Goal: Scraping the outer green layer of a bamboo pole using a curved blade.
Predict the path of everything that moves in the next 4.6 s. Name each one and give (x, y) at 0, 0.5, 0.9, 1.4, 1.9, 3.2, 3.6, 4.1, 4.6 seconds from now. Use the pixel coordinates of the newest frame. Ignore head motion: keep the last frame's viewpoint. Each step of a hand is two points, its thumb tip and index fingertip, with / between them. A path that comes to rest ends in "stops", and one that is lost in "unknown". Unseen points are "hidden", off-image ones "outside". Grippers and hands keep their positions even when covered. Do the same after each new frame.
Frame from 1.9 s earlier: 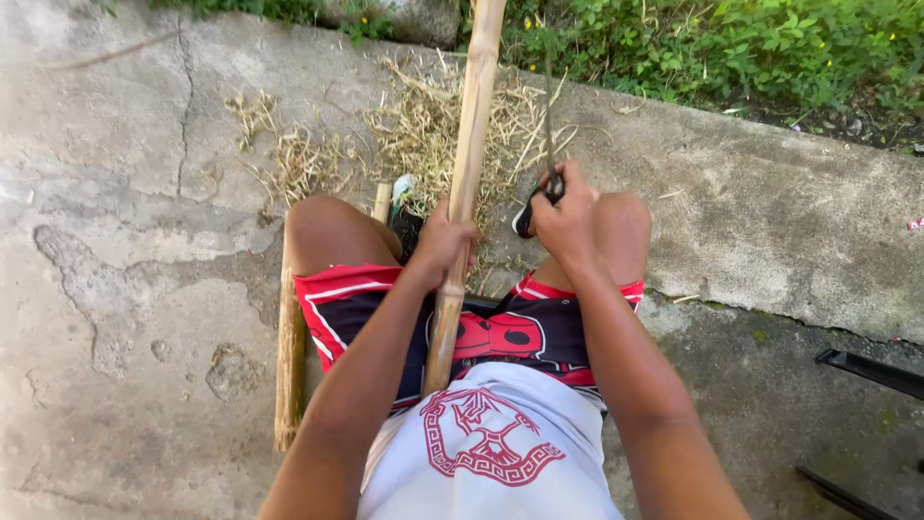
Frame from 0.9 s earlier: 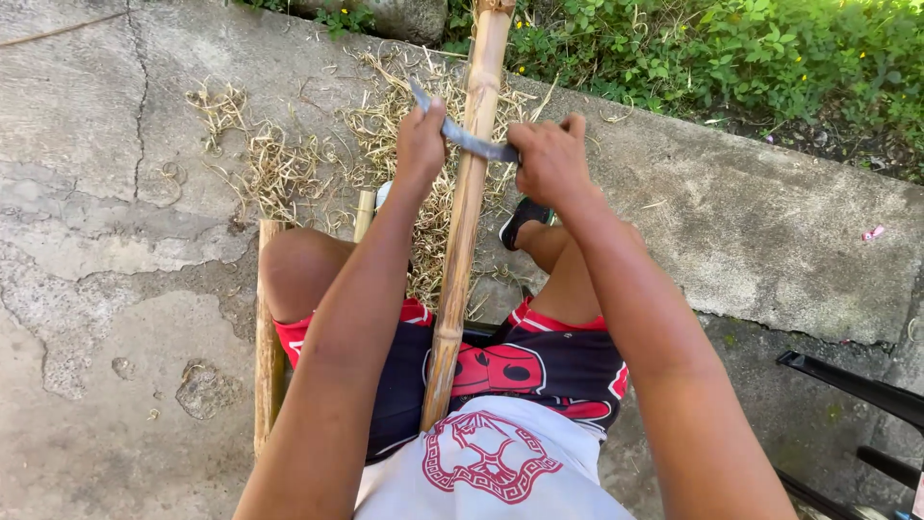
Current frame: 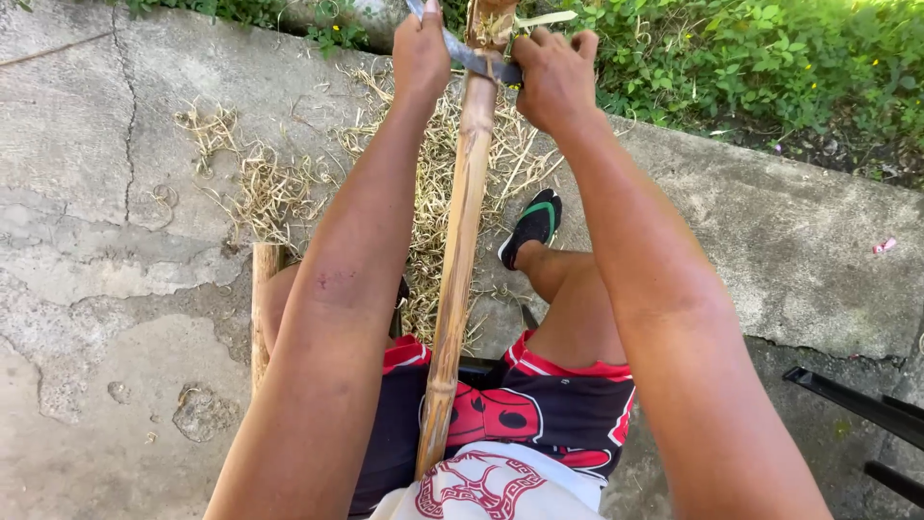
long bamboo pole: (462, 238) (467, 223) (444, 232) (425, 133) (440, 282) (474, 236) stops
curved blade with black handle: (471, 59) (543, 61) (655, 205) (826, 325) (763, 292) (543, 166) (497, 92) (504, 50) (501, 46)
left hand: (428, 2)/(438, 39) (452, 198)/(463, 166) (435, 235)/(467, 220) (499, 219)/(446, 152) (480, 316)/(452, 303) (424, 189)/(415, 163) (465, 82)/(461, 79) (467, 38)/(468, 40) (465, 33)/(464, 37)
right hand: (531, 81)/(520, 63) (587, 93)/(588, 85) (621, 230)/(632, 225) (735, 342)/(761, 344) (680, 322)/(701, 319) (586, 209)/(579, 218) (527, 111)/(538, 145) (531, 62)/(553, 98) (526, 58)/(548, 87)

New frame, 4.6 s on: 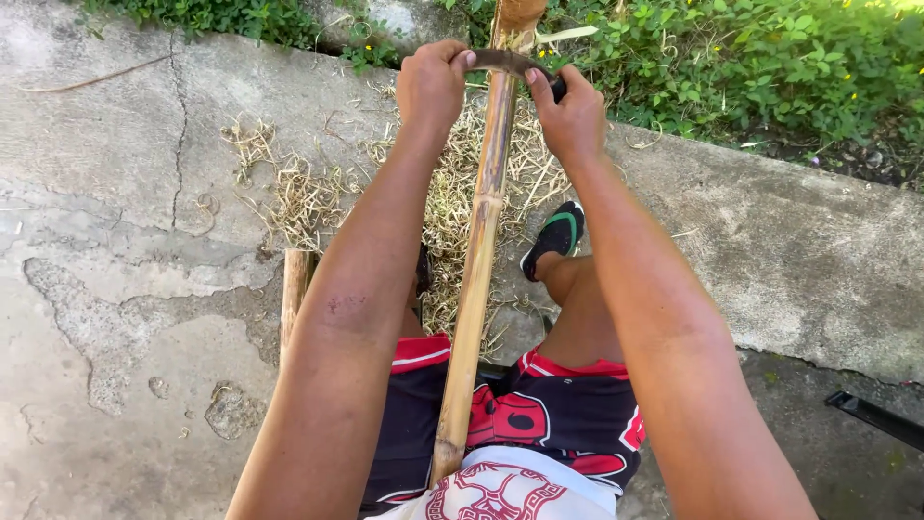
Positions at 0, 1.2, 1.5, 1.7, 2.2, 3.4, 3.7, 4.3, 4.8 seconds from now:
curved blade with black handle: (505, 61) (500, 136) (498, 148) (498, 160) (496, 176) (486, 178) (483, 233) (491, 121) (484, 65)
left hand: (470, 49)/(470, 53) (469, 129)/(464, 131) (465, 142)/(460, 140) (464, 155)/(461, 160) (462, 171)/(457, 172) (439, 175)/(440, 176) (438, 228)/(437, 232) (447, 116)/(444, 131) (444, 63)/(441, 73)
right hand: (529, 72)/(551, 99) (525, 151)/(548, 174) (522, 163)/(548, 185) (521, 175)/(544, 200) (519, 192)/(543, 211) (507, 190)/(539, 207) (506, 243)/(535, 258) (518, 132)/(540, 158) (516, 69)/(548, 97)

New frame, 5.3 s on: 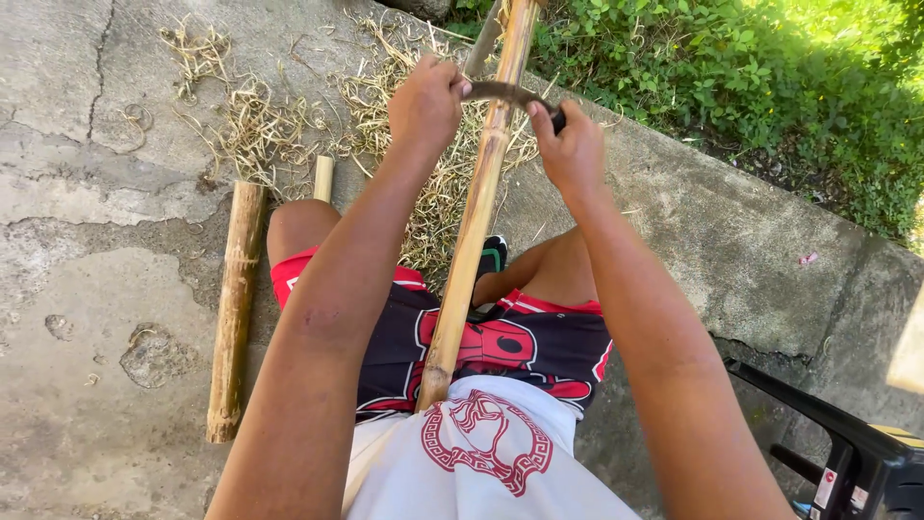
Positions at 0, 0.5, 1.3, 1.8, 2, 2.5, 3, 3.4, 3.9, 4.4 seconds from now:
curved blade with black handle: (505, 92) (485, 214) (538, 39) (524, 127) (511, 153) (529, 57) (516, 48) (509, 122) (487, 250) (586, 173)
left hand: (466, 82)/(457, 94) (439, 207)/(437, 211) (508, 11)/(501, 21) (493, 108)/(479, 121) (468, 147)/(459, 155) (494, 45)/(479, 57) (477, 39)/(466, 47) (471, 113)/(461, 123) (441, 234)/(438, 236) (475, 226)/(484, 239)
right hand: (530, 106)/(556, 134) (506, 220)/(520, 245) (557, 56)/(564, 92) (541, 147)/(539, 171) (536, 160)/(539, 188) (551, 73)/(555, 97) (536, 63)/(554, 90) (532, 138)/(544, 164) (516, 262)/(518, 283) (590, 220)/(561, 230)

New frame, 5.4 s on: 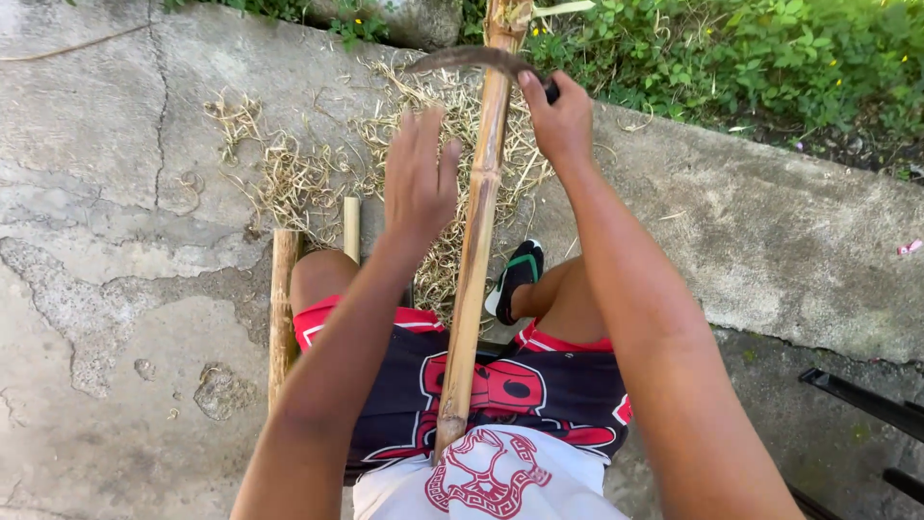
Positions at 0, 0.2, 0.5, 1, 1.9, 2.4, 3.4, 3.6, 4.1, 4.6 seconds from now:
curved blade with black handle: (494, 58) (497, 43) (499, 44) (491, 110) (480, 186) (483, 186) (506, 91) (496, 160) (495, 65) (498, 83)
left hand: (453, 143)/(436, 106) (463, 44)/(449, 18) (460, 31)/(455, 33) (454, 98)/(444, 112) (436, 182)/(432, 189) (438, 181)/(439, 179) (468, 77)/(456, 87) (456, 152)/(444, 169) (455, 57)/(459, 63) (460, 75)/(458, 85)
right hand: (526, 77)/(540, 108) (521, 58)/(536, 90) (519, 57)/(545, 91) (514, 128)/(532, 157) (506, 204)/(521, 230) (503, 197)/(520, 219) (522, 104)/(537, 133) (515, 169)/(533, 193) (514, 77)/(535, 106) (523, 95)/(541, 121)

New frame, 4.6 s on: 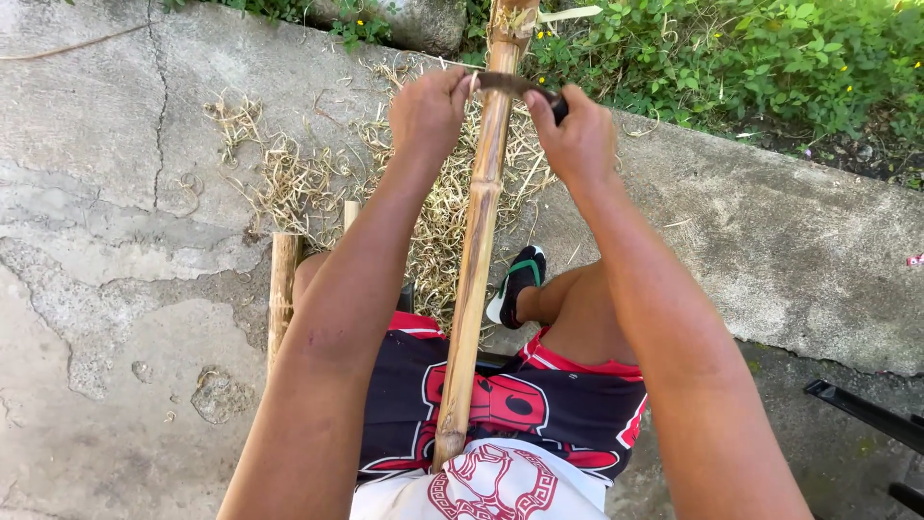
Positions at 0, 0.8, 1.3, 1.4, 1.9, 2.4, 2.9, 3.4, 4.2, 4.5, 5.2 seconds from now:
curved blade with black handle: (508, 84) (509, 69) (510, 99) (509, 123) (491, 183) (491, 53) (481, 159) (483, 131) (478, 117) (473, 241) (498, 156)
left hand: (469, 75)/(466, 85) (474, 63)/(472, 73) (476, 89)/(464, 100) (473, 113)/(461, 123) (451, 185)/(445, 199) (456, 61)/(460, 75) (445, 158)/(446, 173) (441, 131)/(445, 146) (444, 118)/(447, 122) (438, 237)/(438, 240) (500, 266)/(483, 278)
right hand: (533, 97)/(551, 124) (530, 83)/(547, 110) (534, 112)/(552, 142) (531, 139)/(548, 167) (515, 191)/(533, 209) (511, 61)/(549, 91) (504, 171)/(538, 193) (504, 144)/(532, 169) (498, 128)/(535, 149) (497, 238)/(527, 257) (541, 178)/(550, 207)

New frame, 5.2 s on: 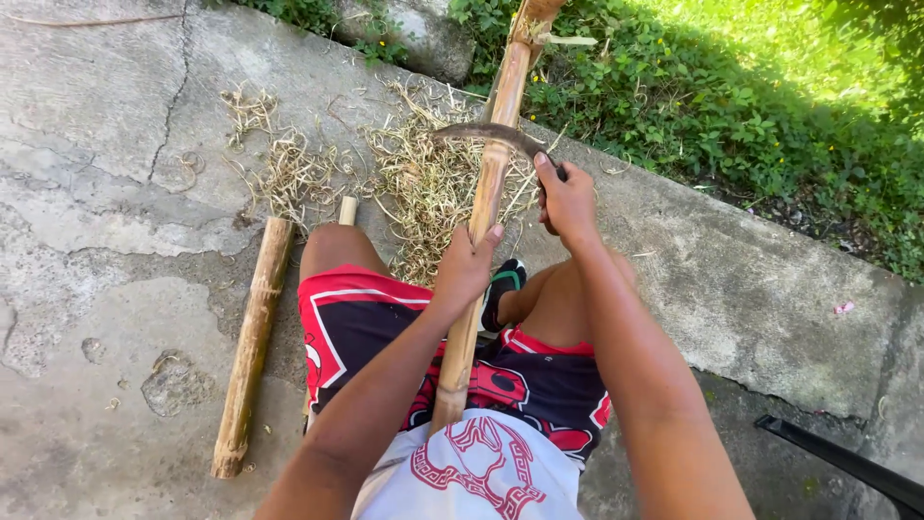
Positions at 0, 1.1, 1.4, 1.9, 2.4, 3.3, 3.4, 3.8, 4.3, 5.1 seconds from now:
curved blade with black handle: (505, 134) (515, 55) (509, 97) (494, 182) (523, 67) (495, 201) (494, 217) (475, 297) (500, 93) (500, 109)
left hand: (497, 230)/(478, 246) (486, 48)/(475, 58) (480, 85)/(470, 96) (456, 180)/(445, 198) (500, 54)/(487, 62) (459, 191)/(456, 192) (457, 204)/(453, 203) (438, 297)/(429, 308) (468, 90)/(465, 91) (472, 102)/(460, 111)
right hand: (540, 157)/(544, 186) (533, 66)/(552, 97) (531, 112)/(545, 140) (510, 191)/(524, 214) (542, 82)/(549, 112) (512, 214)/(535, 233) (511, 230)/(532, 248) (499, 304)/(503, 303) (522, 105)/(539, 129) (518, 119)/(542, 146)

